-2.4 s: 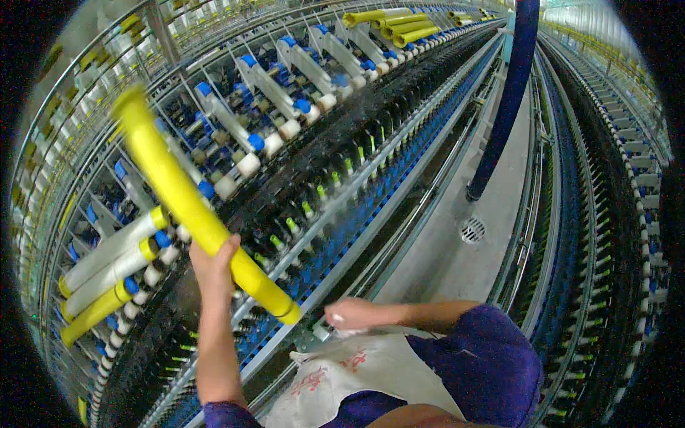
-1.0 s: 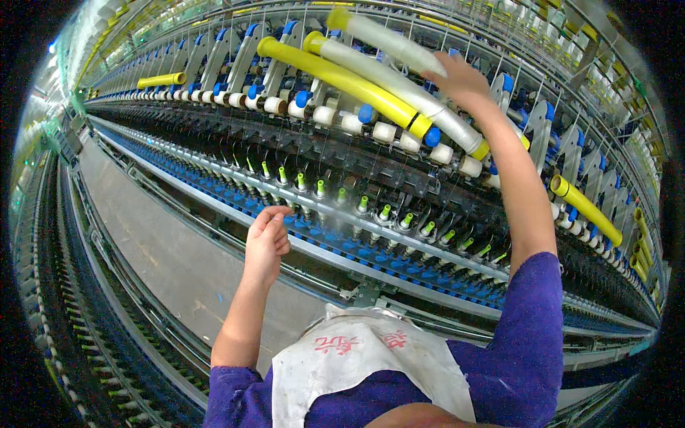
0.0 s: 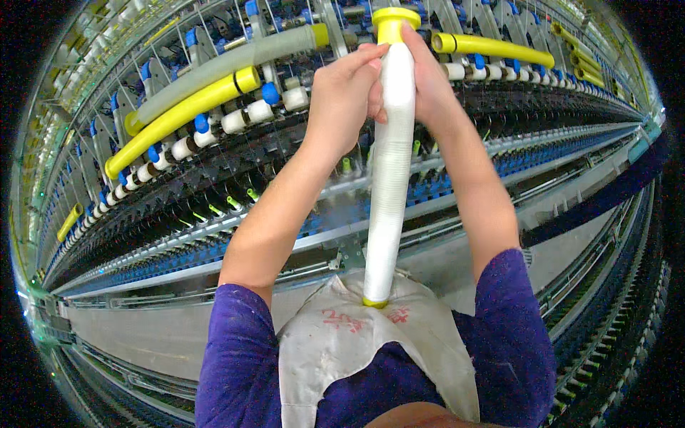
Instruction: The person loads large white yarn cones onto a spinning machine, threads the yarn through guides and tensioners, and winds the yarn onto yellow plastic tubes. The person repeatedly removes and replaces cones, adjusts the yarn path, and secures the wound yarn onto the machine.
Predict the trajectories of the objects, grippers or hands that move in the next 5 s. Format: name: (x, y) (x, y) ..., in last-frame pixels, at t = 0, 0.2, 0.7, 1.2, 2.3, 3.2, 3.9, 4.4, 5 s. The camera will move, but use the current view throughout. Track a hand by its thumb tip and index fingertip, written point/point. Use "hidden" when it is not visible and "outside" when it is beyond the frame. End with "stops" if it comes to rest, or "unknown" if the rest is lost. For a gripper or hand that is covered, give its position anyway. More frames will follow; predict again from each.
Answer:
yellow bobbin tube with leftover white yarn: (393, 155) (399, 171) (438, 185) (493, 193) (510, 114) (495, 28) hidden hidden hidden
yellow bobbin tube with leftover white yarn: (219, 67) (219, 67) (219, 67) (219, 67) (219, 67) (219, 67) (217, 59) (91, 300) (84, 360)
left hand: (375, 62)/(387, 51) (386, 110)/(401, 101) (386, 273)/(398, 262) (404, 280)/(417, 269) (501, 139)/(491, 130) (418, 41)/(412, 21) (193, 393)/(193, 388) (82, 341)/(81, 334) (67, 356)/(65, 351)
right hand: (401, 36)/(358, 62) (422, 50)/(387, 53) (420, 237)/(395, 232) (484, 218)/(465, 200) (463, 263)/(458, 243) (445, 257)/(435, 259) (203, 67)/(213, 50) (79, 283)/(89, 301) (78, 347)/(89, 359)

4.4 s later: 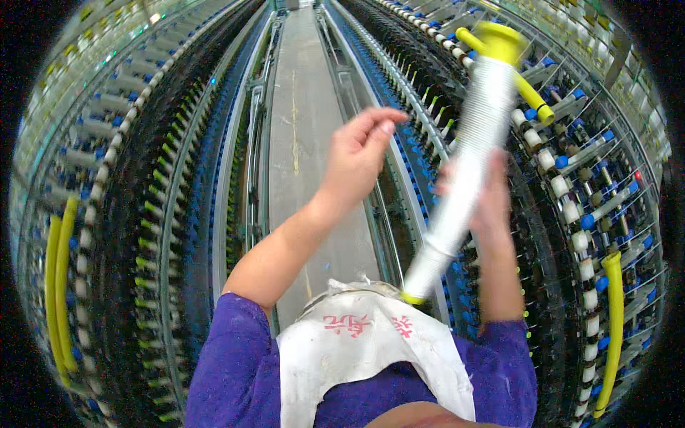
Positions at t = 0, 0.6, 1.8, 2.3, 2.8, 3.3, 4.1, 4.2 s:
yellow bobbin tube with leftover white yarn: (469, 169) (292, 58) (298, 16) (294, 7) outside outside outside outside
left hand: (391, 126)/(402, 121) (290, 22)/(297, 17) (295, 24)/(300, 22) (285, 21)/(289, 20) (292, 9)/(295, 8) outside outside outside
right hand: (502, 153)/(457, 152) (313, 50)/(295, 66) (308, 13)/(303, 18) (293, 19)/(287, 22) (307, 1)/(306, 3) (285, 9)/(288, 9) (295, 5)/(296, 6) (297, 4)/(297, 6)

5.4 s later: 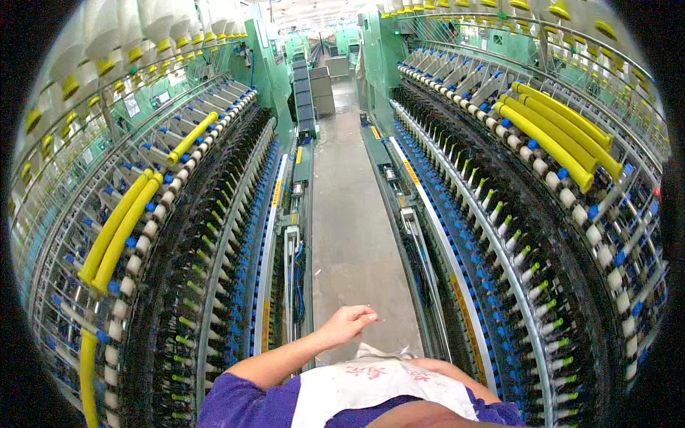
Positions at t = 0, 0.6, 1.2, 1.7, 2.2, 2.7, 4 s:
bunch of four empty yellow tubes: (559, 133) (559, 133) (554, 128) (556, 127) (556, 131) (570, 133) (643, 233)
left hand: (373, 316)/(375, 320) (434, 260)/(436, 265) (430, 220)/(434, 223) (444, 217)/(444, 221) (508, 155)/(510, 152) (551, 109)/(573, 91) (611, 232)/(629, 223)
right hand: (403, 362)/(395, 370) (502, 233)/(505, 228) (543, 155)/(557, 131) (542, 153)/(555, 129) (543, 152)/(554, 127) (561, 151)/(564, 120) (623, 257)/(651, 241)

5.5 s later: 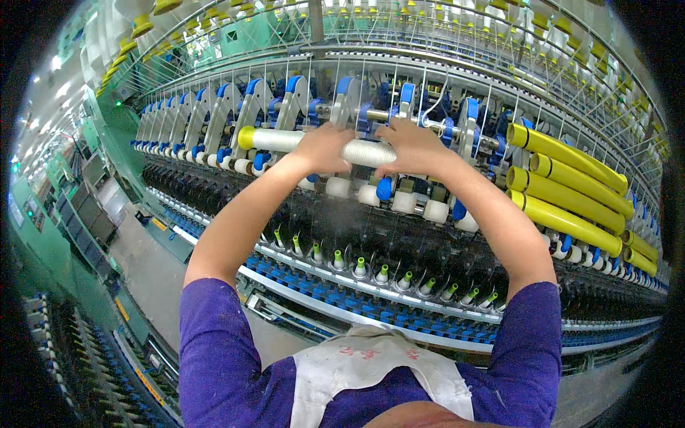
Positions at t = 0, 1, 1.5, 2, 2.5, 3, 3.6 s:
yellow bobbin tube with leftover white yarn: (337, 148) (306, 152) (350, 158) stops
right hand: (382, 169)/(381, 135) (278, 177)/(266, 159) unknown

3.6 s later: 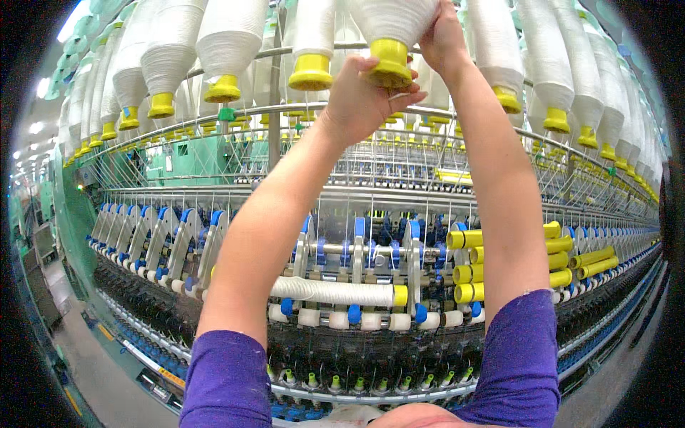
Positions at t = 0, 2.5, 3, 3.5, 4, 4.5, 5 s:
white yarn strand: hidden (418, 205) (401, 249) (402, 236) (392, 221) (393, 245) (349, 297)
right hand: outside (407, 190)/(405, 182) (399, 274)/(407, 279) (395, 226)/(403, 231) (390, 227)/(398, 228) (404, 241)/(402, 238) (397, 252)/(394, 247)

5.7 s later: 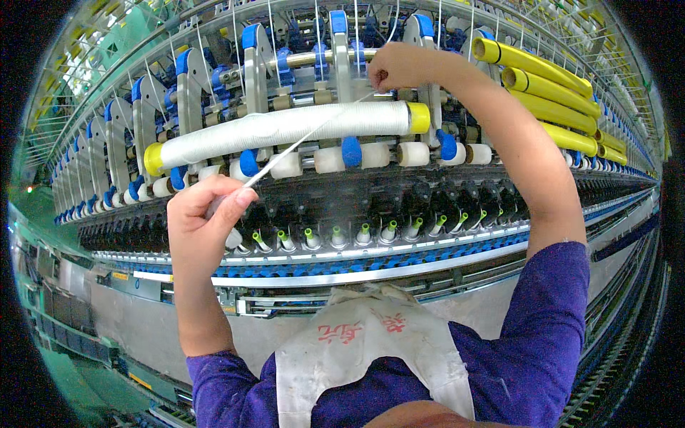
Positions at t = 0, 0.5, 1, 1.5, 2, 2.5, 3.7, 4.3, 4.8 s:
yellow bobbin tube with leftover white yarn: (285, 127) (278, 127) (286, 124) (340, 173) (514, 330) (518, 405) (552, 388) (544, 387) (549, 406)
left hand: (248, 192)/(249, 196) (253, 109)/(258, 108) (232, 212)/(226, 193) (330, 313)/(332, 312) (408, 384)/(420, 385) outside/(420, 426) (451, 418)/(451, 416) (618, 367)/(617, 365) (605, 389)/(608, 382)
right hand: (384, 85)/(379, 80) (238, 190)/(229, 176) (237, 174)/(220, 146) (352, 222)/(352, 177) (489, 393)/(511, 371) outside (520, 419)/(529, 407) (534, 409)/(536, 386) unknown

